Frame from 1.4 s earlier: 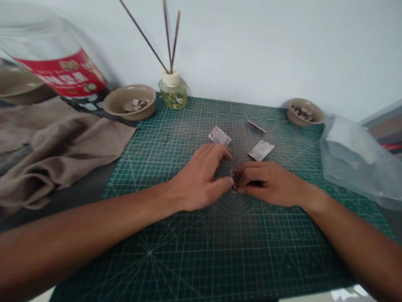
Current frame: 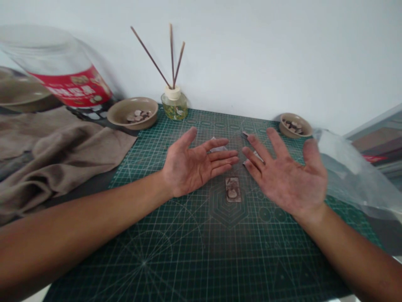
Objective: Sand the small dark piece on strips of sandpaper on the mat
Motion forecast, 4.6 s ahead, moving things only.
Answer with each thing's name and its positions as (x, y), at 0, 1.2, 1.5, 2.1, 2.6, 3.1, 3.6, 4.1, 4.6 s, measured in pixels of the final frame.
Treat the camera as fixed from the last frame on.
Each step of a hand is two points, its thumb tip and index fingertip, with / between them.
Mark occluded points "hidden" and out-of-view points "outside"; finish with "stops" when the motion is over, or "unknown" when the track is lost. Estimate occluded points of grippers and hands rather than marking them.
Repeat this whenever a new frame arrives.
small dark piece: (232, 194) (231, 192) (229, 190) (233, 199) (234, 179) (237, 195) (236, 188) (249, 166) (264, 149)
short brownish sandpaper strip: (233, 190) (231, 189) (229, 191) (232, 191) (232, 190) (233, 191) (232, 189) (233, 187) (211, 150)
left hand: (201, 129)/(229, 143) (228, 200)/(229, 185) (227, 201)/(228, 183) (226, 202)/(228, 184) (226, 201)/(229, 183) (226, 202)/(229, 184) (231, 202)/(229, 181) (230, 200)/(234, 183) (206, 151)/(209, 145)
right hand: (270, 157)/(266, 127) (238, 199)/(234, 198) (238, 196)/(233, 196) (239, 200)/(238, 204) (241, 189)/(241, 193) (241, 196)/(241, 201) (242, 195)/(240, 200) (252, 172)/(251, 171) (266, 154)/(266, 151)

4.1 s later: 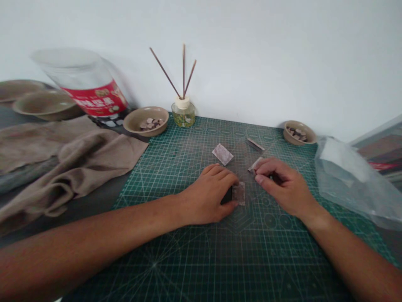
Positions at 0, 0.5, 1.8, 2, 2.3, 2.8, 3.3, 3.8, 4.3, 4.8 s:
small dark piece: (254, 173) (268, 156) (237, 208) (241, 203) (238, 202) (240, 200) (238, 209) (236, 200) (237, 192) (239, 196)
short brownish sandpaper strip: (239, 193) (217, 156) (201, 150) stops
long pale sandpaper strip: (258, 165) (258, 165) (238, 217) (238, 216) (238, 217) (239, 209) stops
left hand: (236, 206)/(239, 189) (213, 157)/(216, 152) (231, 225)/(234, 202) (232, 226)/(235, 205) (233, 224)/(233, 202) (234, 226)/(234, 197) (233, 219)/(232, 195) (234, 221)/(232, 194) (234, 221)/(233, 193) (230, 220)/(232, 194)
right hand: (258, 178)/(257, 178) (271, 161)/(271, 158) (241, 212)/(240, 212) (245, 210)/(243, 211) (244, 212)/(241, 211) (246, 207)/(242, 208) (243, 212)/(240, 214) (243, 206)/(240, 208) (243, 200)/(242, 203) (244, 205)/(243, 209)

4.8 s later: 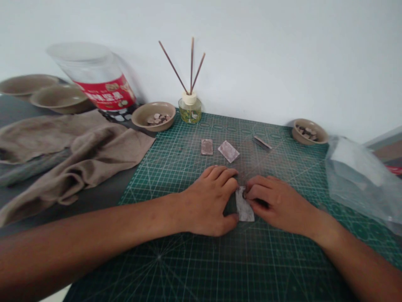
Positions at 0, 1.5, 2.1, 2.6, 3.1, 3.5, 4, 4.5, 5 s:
small dark piece: (245, 195) (250, 206) (243, 189) (250, 206) (240, 203) (241, 195) (249, 194) (244, 215) (242, 193)
right hand: (250, 204)/(249, 207) (254, 212)/(248, 213) (250, 199)/(247, 200) (252, 209)/(249, 212) (248, 207)/(246, 211) (248, 203)/(246, 206) (252, 203)/(251, 206) (249, 213)/(248, 216) (250, 204)/(244, 203)

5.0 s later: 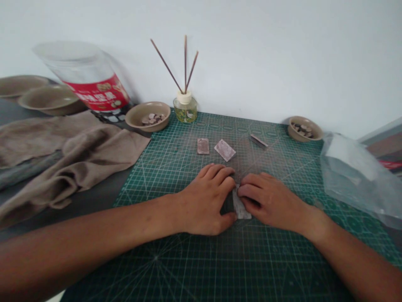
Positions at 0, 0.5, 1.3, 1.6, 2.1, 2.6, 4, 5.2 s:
small dark piece: (239, 191) (247, 201) (244, 208) (246, 198) (239, 210) (241, 189) (238, 208) (242, 187)
right hand: (247, 201)/(241, 201) (250, 209)/(248, 211) (249, 211)/(246, 213) (249, 206)/(248, 208) (246, 212)/(246, 215) (248, 199)/(248, 202) (247, 211)/(247, 215) (249, 199)/(247, 201)

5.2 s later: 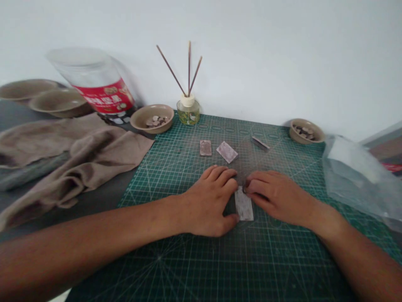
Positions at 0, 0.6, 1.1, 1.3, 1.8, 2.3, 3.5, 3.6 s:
small dark piece: (245, 190) (262, 169) (281, 153) (287, 150) (278, 154) hidden (263, 166) (263, 166)
long pale sandpaper strip: (244, 204) (245, 204) (245, 202) (243, 201) (215, 168) (194, 142) stops
left hand: (238, 219)/(238, 193) (243, 219)/(242, 191) (239, 214)/(249, 191) (238, 196)/(247, 189) (204, 132)/(205, 123) (271, 192)/(276, 186) (242, 144)/(246, 141) (244, 144)/(248, 142)
right hand: (251, 201)/(250, 204) (264, 170)/(264, 172) (285, 152)/(282, 155) (291, 149)/(286, 153) (275, 157)/(273, 156) (257, 185)/(246, 174) (227, 226)/(218, 193) (229, 215)/(222, 184)

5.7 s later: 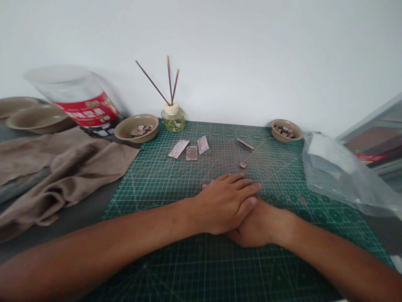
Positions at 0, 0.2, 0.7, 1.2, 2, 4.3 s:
small dark piece: (242, 164) (242, 164) hidden hidden (257, 173) hidden
bent grey sandpaper strip: (245, 144) (245, 144) (245, 144) (245, 144) (236, 184) (242, 185)
left hand: (257, 206)/(264, 190) (244, 190)/(251, 172) (229, 159)/(233, 149) (232, 160)/(234, 151) (234, 180)/(229, 175) (242, 193)/(236, 178)

